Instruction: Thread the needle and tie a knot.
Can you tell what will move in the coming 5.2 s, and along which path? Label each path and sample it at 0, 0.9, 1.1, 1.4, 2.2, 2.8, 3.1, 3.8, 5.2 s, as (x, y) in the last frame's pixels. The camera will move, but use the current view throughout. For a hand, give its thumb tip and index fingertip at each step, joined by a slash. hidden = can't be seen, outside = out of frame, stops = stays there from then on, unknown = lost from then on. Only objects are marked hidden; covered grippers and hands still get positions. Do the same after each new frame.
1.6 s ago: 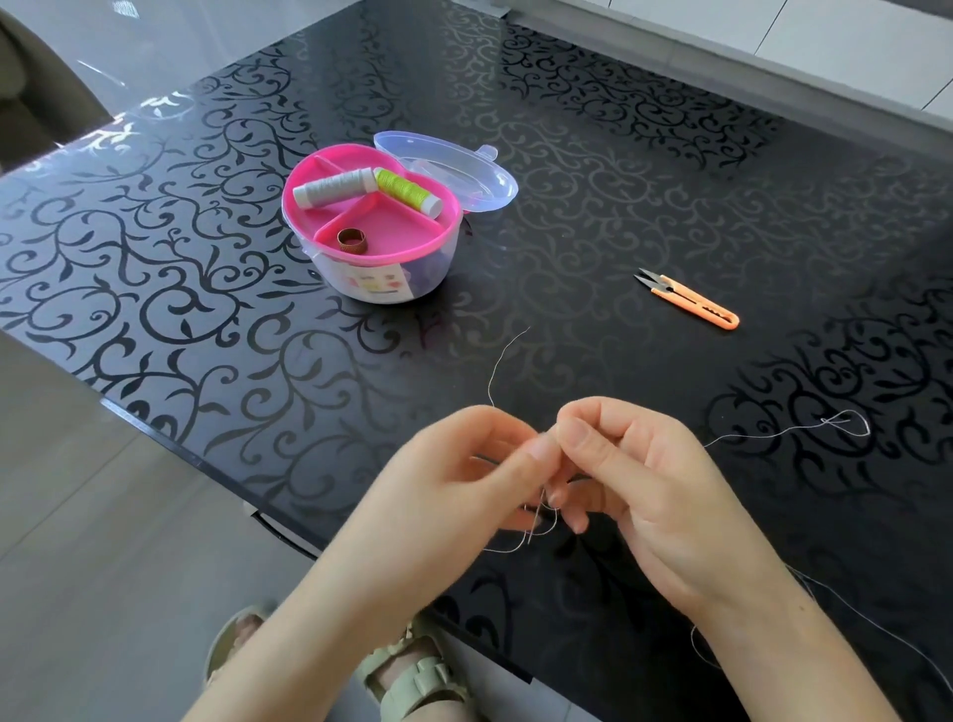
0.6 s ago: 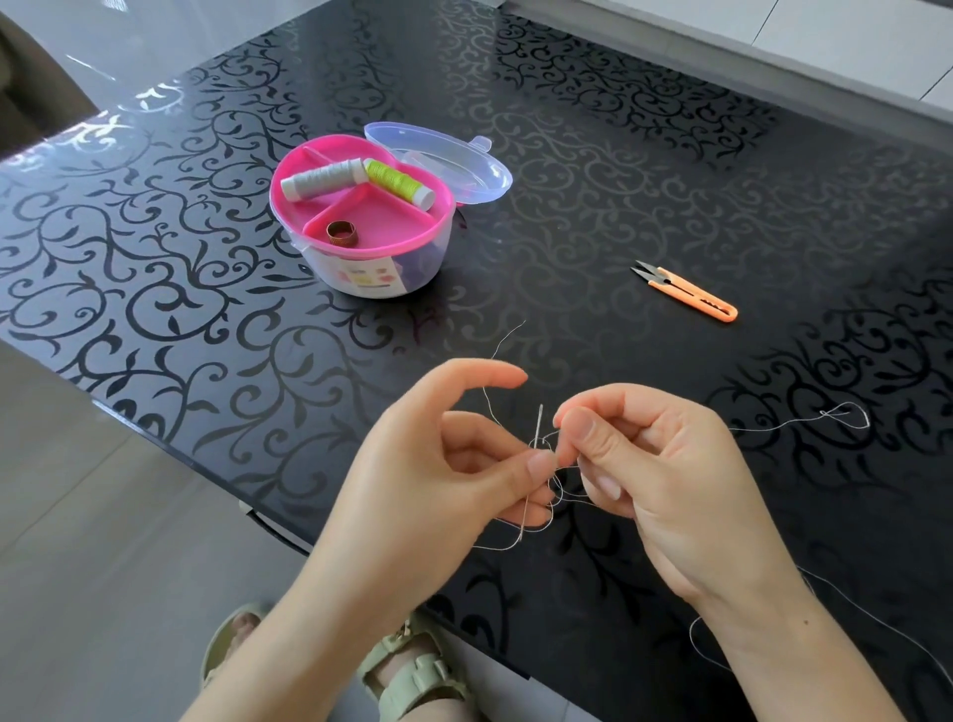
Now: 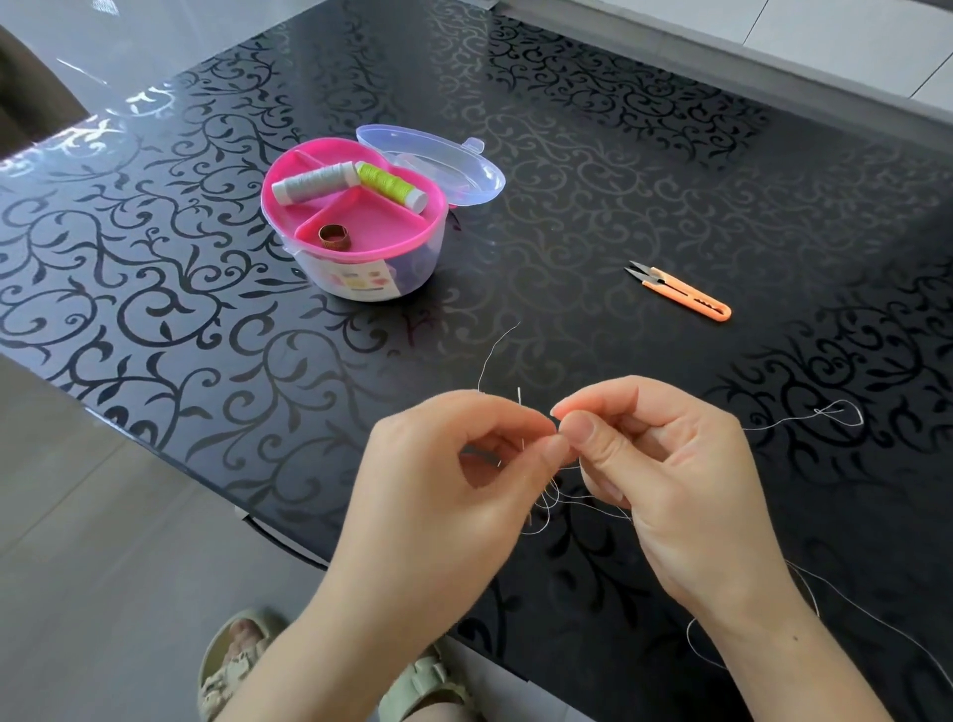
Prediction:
sewing needle: (521, 424) (548, 447) (553, 452) (561, 459) (559, 431) (565, 395) (577, 396) hidden (596, 481)
short white thread piece: hidden hidden (587, 428) (617, 402) (608, 423) (598, 430) hidden hidden (608, 423)
left hand: (579, 438)/(578, 448) (565, 404)/(559, 464) (561, 404)/(569, 466) (567, 443)/(607, 441) (569, 430)/(568, 393) (580, 426)/(590, 418) (574, 423)/(584, 436) (566, 404)/(532, 464) (619, 479)/(609, 454)
right hand: (565, 419)/(548, 418) (574, 435)/(562, 451) (586, 426)/(593, 451) (626, 404)/(619, 416) (622, 428)/(597, 432) (605, 430)/(595, 447) (605, 433)/(593, 453) (581, 444)/(578, 458) (621, 427)/(606, 437)

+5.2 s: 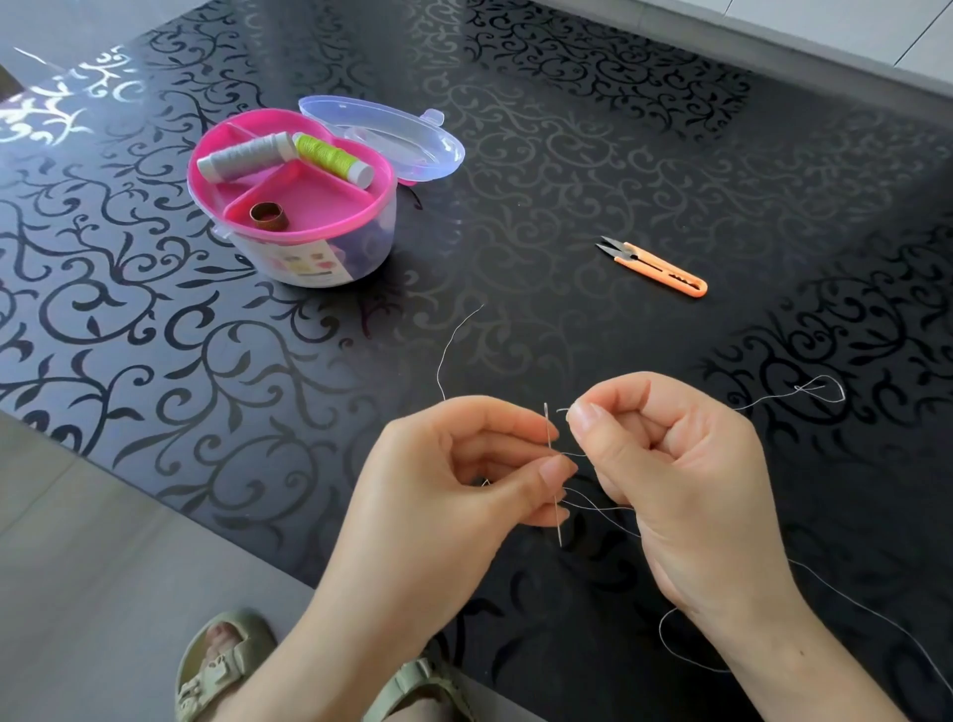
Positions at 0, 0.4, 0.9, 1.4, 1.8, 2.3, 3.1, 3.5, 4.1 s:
sewing needle: (552, 473) (559, 480) (558, 483) (557, 482) (554, 480) (551, 480) (551, 480) (549, 481) (555, 442)
left hand: (578, 471)/(567, 444) (592, 478)/(582, 453) (596, 481)/(580, 448) (595, 479)/(578, 450) (590, 470)/(577, 449) (577, 470)/(576, 451) (580, 470)/(579, 451) (575, 474)/(580, 459) (572, 472)/(580, 454)
right hand: (576, 414)/(562, 425) (573, 419)/(568, 441) (570, 422)/(567, 442) (569, 425)/(565, 445) (569, 428)/(566, 447) (567, 429)/(564, 449) stops

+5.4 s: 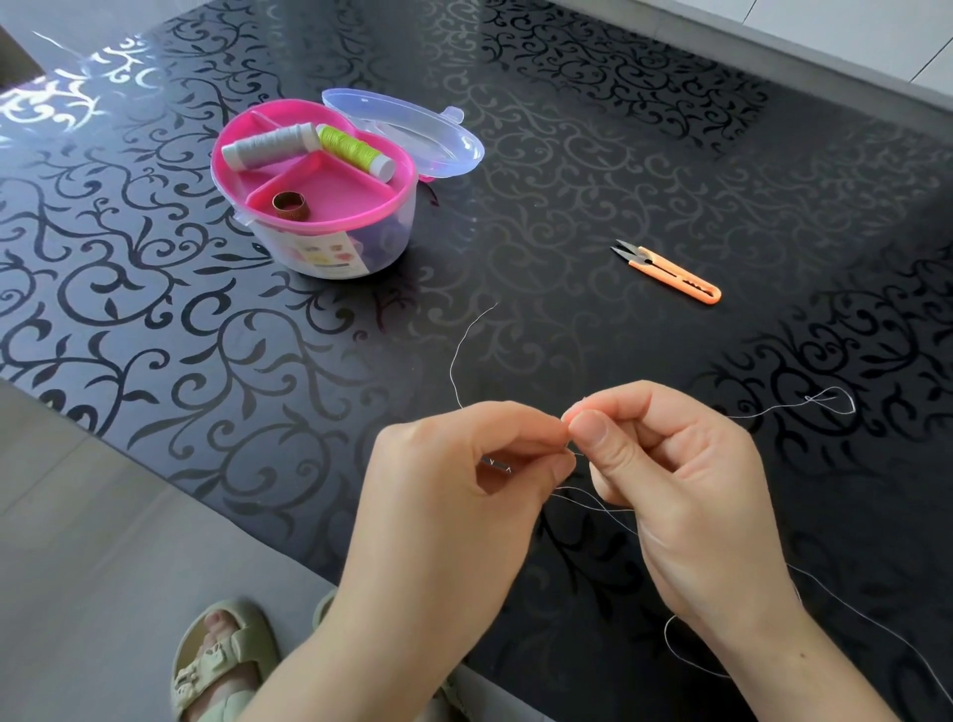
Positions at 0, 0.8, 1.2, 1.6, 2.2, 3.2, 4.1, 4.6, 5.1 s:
sewing needle: hidden (562, 533) (584, 562) (588, 553) (746, 547) (492, 406) (382, 379) (493, 388) (518, 397)
long white thread: (578, 497) (578, 497) (578, 497) (578, 497) (578, 497) (578, 497) (583, 543) (586, 487) (588, 486)
short white thread piece: hidden hidden (490, 389) (520, 347) (565, 282) (584, 287) stops
left hand: (570, 456)/(589, 435) (591, 413)/(568, 436) (416, 285)/(433, 355) (334, 286)/(344, 327) (666, 108)/(609, 189) (520, 393)/(534, 395) (408, 353)/(409, 352) (512, 359)/(517, 377) (530, 367)/(540, 384)
right hand: (584, 421)/(560, 428) (572, 446)/(581, 488) (567, 468)/(599, 493) (583, 458)/(591, 470) (807, 469)/(765, 464) (832, 364)/(788, 367) (808, 625)/(829, 671) (871, 434)/(863, 408) (854, 403)/(841, 415)

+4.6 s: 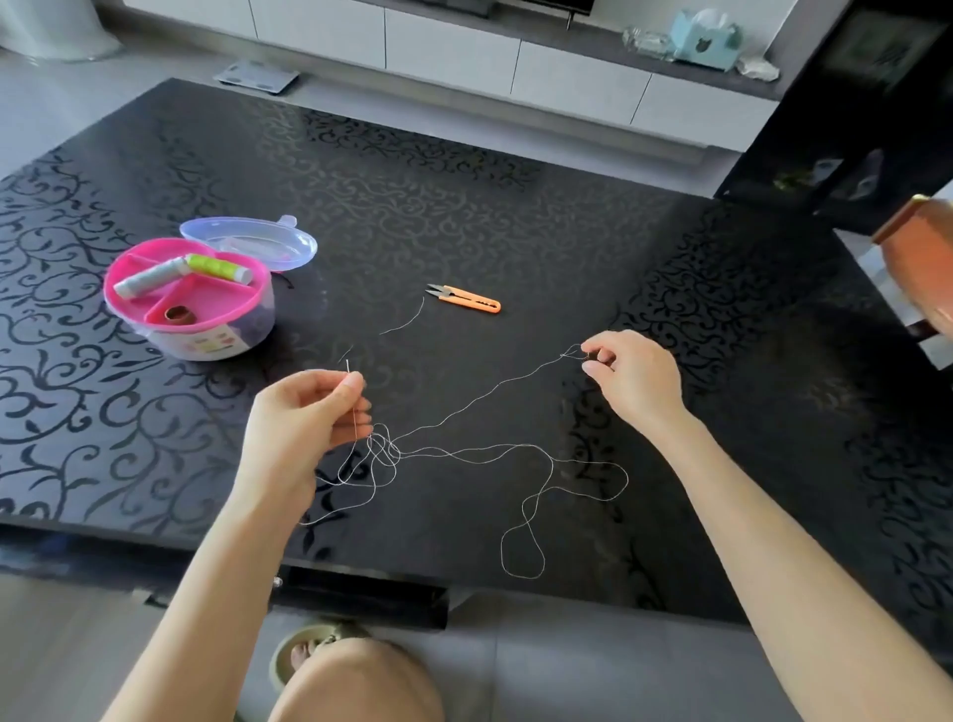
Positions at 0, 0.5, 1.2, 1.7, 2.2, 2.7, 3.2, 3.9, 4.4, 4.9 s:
sewing needle: (351, 395) (370, 396) (466, 397) (428, 414) (388, 400) (359, 406) (397, 435) (405, 417) (397, 420) (390, 420)
long white thread: (447, 451) (454, 453) (503, 442) (478, 447) (435, 445) (407, 442) (435, 443) (425, 452) (438, 450) (438, 447)
left hand: (359, 374)/(364, 383) (373, 376)/(380, 384) (481, 386)/(493, 379) (450, 400)/(456, 403) (402, 392)/(415, 394) (372, 394)/(380, 396) (407, 421)/(408, 416) (423, 407)/(426, 402) (408, 394)/(419, 418) (399, 391)/(410, 407)
right hand: (589, 364)/(585, 351) (586, 350)/(584, 359) (502, 362)/(502, 380) (504, 400)/(503, 413) (401, 390)/(392, 395) (387, 393)/(394, 405) (413, 396)/(416, 411) (416, 409)/(425, 432) (407, 422)/(404, 413) (419, 409)/(424, 421)

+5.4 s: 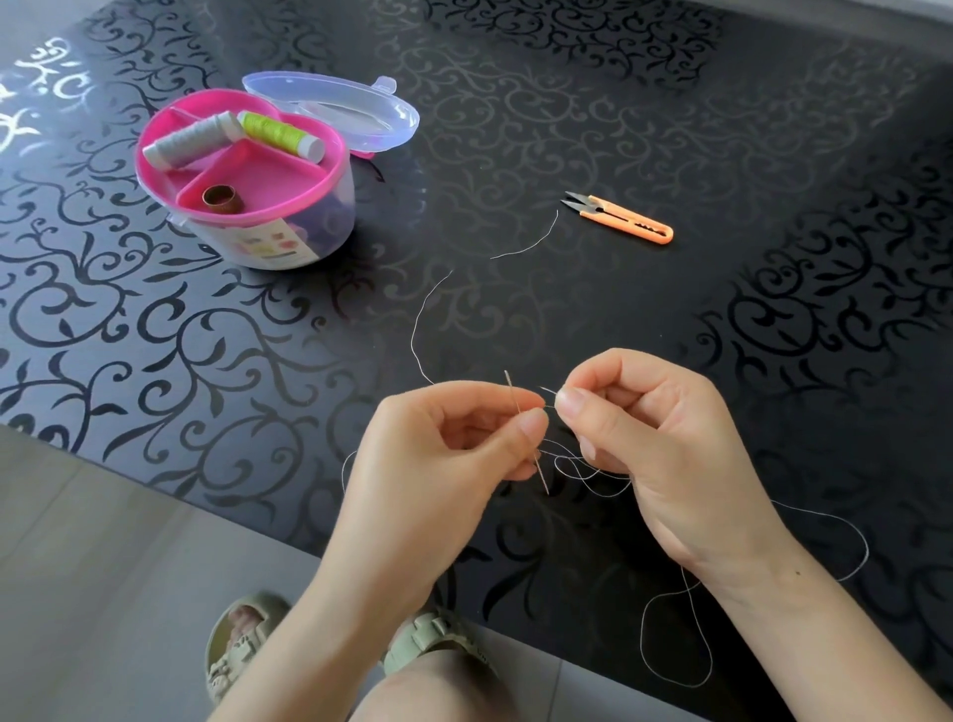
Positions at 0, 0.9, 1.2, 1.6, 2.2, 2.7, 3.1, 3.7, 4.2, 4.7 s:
sewing needle: (527, 432) (514, 410) (528, 433) (547, 443) (551, 445) stops
long white thread: (573, 466) (559, 453) (583, 459) (587, 466) stops
left hand: (551, 414)/(555, 398) (544, 374)/(550, 408) (561, 413)/(554, 404) (579, 431)/(573, 411) (584, 432)/(575, 412) (586, 437)/(579, 417) (592, 438)/(583, 416) (592, 437)/(593, 418) stops
right hand: (551, 399)/(556, 411) (538, 402)/(532, 411) (563, 376)/(563, 396) (566, 385)/(568, 405) (566, 387)/(570, 409) (568, 385)/(565, 408) (565, 388)/(564, 407) stops

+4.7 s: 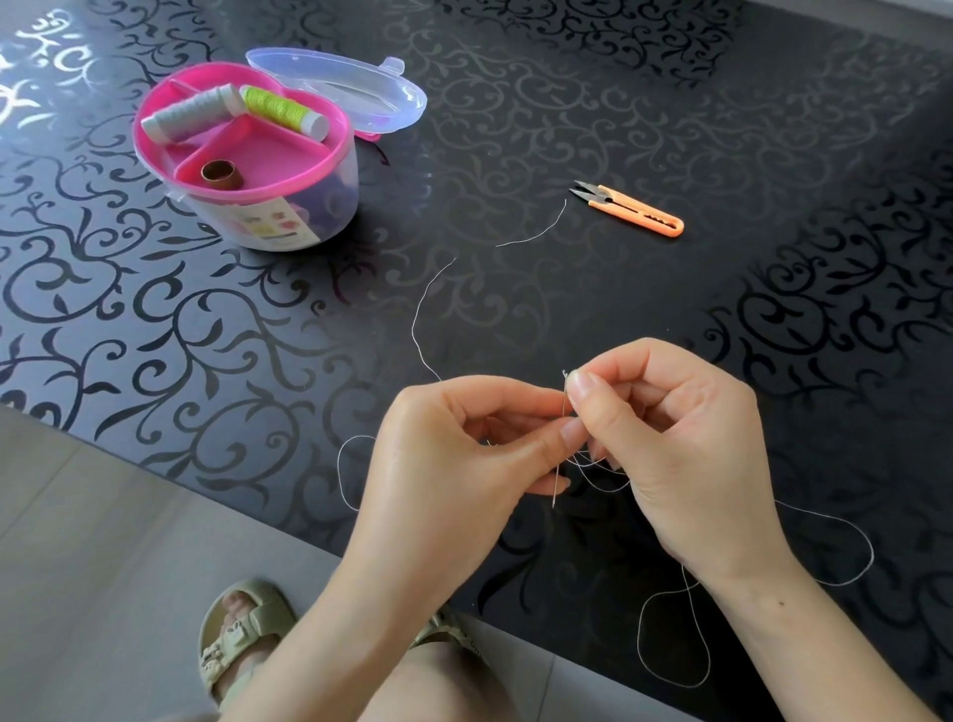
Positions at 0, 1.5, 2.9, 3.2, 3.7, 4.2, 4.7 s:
sewing needle: (560, 439) (561, 408) hidden hidden hidden hidden hidden
long white thread: (590, 466) (509, 425) hidden hidden hidden hidden hidden
left hand: (602, 428)/(603, 411) (504, 301)/(511, 335) unknown
right hand: (571, 373)/(561, 396) (557, 397)/(531, 396) unknown

